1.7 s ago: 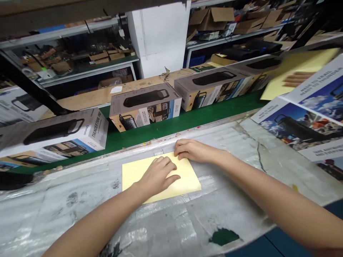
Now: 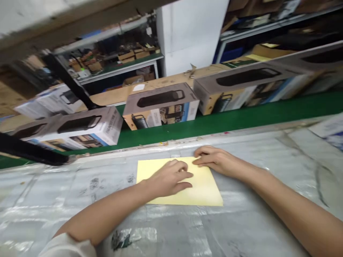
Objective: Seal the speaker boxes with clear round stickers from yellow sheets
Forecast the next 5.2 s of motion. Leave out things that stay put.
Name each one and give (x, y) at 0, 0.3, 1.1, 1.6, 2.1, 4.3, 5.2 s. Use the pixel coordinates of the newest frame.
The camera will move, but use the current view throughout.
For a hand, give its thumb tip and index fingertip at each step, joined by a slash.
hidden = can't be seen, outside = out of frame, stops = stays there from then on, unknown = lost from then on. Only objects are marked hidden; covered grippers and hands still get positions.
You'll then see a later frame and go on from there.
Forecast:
yellow sticker sheet: hidden hidden hidden hidden hidden (167, 189) (159, 185)
clear round sticker: hidden hidden (150, 87) (146, 93) hidden hidden hidden
left hand: (193, 188)/(193, 178) (193, 186)/(195, 178) (145, 90)/(147, 92) (143, 93)/(144, 94) (140, 94)/(143, 90) unknown
right hand: (198, 163)/(193, 167) (201, 163)/(204, 170) (149, 86)/(152, 80) (145, 92)/(145, 86) (141, 94)/(143, 90) (138, 203)/(136, 210) (146, 192)/(146, 195)

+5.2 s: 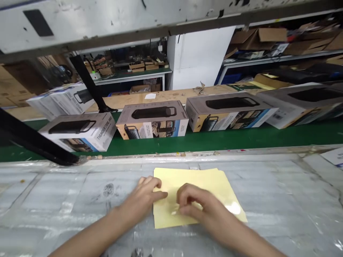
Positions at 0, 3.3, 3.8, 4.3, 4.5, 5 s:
speaker box: (153, 120) (83, 97) (74, 106) (65, 114) (62, 118) (62, 118)
yellow sticker sheet: (197, 197) (197, 197) (197, 193) (202, 197) (206, 198) (210, 199)
right hand: (181, 203)/(184, 208) (109, 103)/(111, 103) (162, 171)/(154, 162) (203, 207)/(194, 200) (203, 211)/(198, 205) (174, 184)/(170, 190)

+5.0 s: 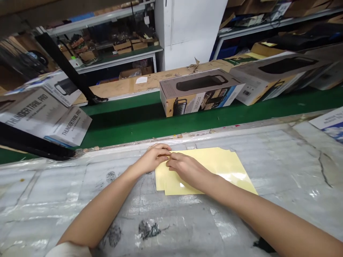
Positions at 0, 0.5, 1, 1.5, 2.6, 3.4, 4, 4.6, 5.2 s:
speaker box: (199, 93) (199, 93) (199, 93) (199, 93) (199, 93) (199, 93) (181, 95) (182, 100) (175, 105)
clear round sticker: hidden hidden (206, 137) (200, 92) hidden hidden hidden hidden hidden
clear round sticker: hidden hidden hidden hidden hidden hidden (144, 84) (143, 95) (133, 95)
left hand: (168, 156)/(174, 157) (168, 156)/(173, 155) (171, 147)/(179, 152) (191, 96)/(192, 90) (182, 114)/(185, 110) (175, 159)/(178, 158) (151, 93)/(147, 90) (145, 107)/(146, 97) (141, 107)/(143, 99)
right hand: (172, 164)/(169, 170) (173, 167)/(169, 171) (208, 137)/(210, 138) (205, 90)/(199, 86) unknown

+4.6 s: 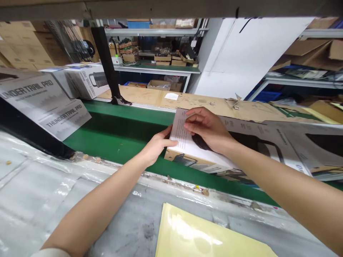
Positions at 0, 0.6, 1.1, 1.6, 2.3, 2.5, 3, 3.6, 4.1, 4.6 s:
speaker box: (230, 148) (217, 148) (212, 147) (205, 146) (209, 151) stops
clear round sticker: (182, 125) (167, 117) (167, 116) hidden hidden hidden hidden hidden hidden hidden
clear round sticker: hidden hidden hidden hidden hidden hidden outside (210, 115) (193, 112) hidden
left hand: (179, 142)/(182, 125) (173, 138)/(177, 125) (169, 138)/(172, 126) (167, 139)/(169, 126) outside outside outside (188, 112)/(187, 115) (187, 113)/(187, 115) (192, 115)/(190, 113)
right hand: (183, 124)/(186, 115) (166, 122)/(167, 114) (170, 118)/(165, 114) (164, 123)/(160, 124) outside outside outside (208, 119)/(213, 112) (195, 113)/(197, 107) (194, 121)/(202, 111)

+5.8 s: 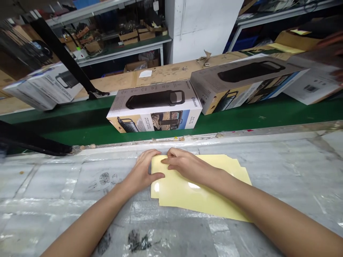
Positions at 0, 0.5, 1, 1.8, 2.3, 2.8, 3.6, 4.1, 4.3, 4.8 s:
speaker box: (154, 107) (154, 107) (142, 108) (136, 106) (133, 110) (115, 108) (100, 109) stops
clear round sticker: hidden (194, 154) (211, 80) (173, 91) hidden hidden hidden hidden hidden hidden
left hand: (163, 173)/(161, 154) (161, 169)/(166, 165) (190, 92)/(177, 83) (176, 96)/(170, 82) (173, 101)/(175, 97) (150, 99)/(151, 99) (173, 172)/(172, 158) (176, 171)/(173, 158) (176, 171)/(173, 158) (172, 171)/(174, 159)
right hand: (169, 164)/(164, 167) (197, 156)/(199, 151) (207, 77)/(215, 71) (169, 91)/(177, 85) (166, 101)/(173, 104) (204, 175)/(202, 179) (180, 163)/(178, 169) (180, 164)/(176, 168) (181, 165)/(179, 168) (186, 167)/(189, 170)

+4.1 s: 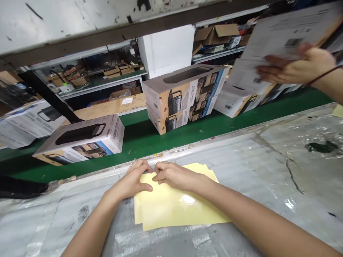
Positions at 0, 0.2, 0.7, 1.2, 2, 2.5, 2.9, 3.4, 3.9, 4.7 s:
clear round sticker: hidden hidden hidden (163, 165) (162, 159) (161, 159) (162, 158) (164, 159) (263, 114) (280, 111)
left hand: (154, 188)/(151, 176) (155, 188)/(151, 176) (151, 188)/(151, 176) (147, 191)/(150, 178) (149, 168)/(147, 171) (148, 169)/(148, 171) (151, 168)/(149, 170) (153, 168)/(152, 170) (173, 106)/(161, 108) unknown
right hand: (158, 180)/(155, 185) (158, 181)/(157, 185) (160, 182)/(162, 184) (163, 160)/(166, 157) (162, 163)/(162, 155) (162, 164)/(162, 156) (163, 165)/(162, 155) (167, 164)/(166, 157) (274, 111)/(255, 117) (293, 106)/(269, 114)

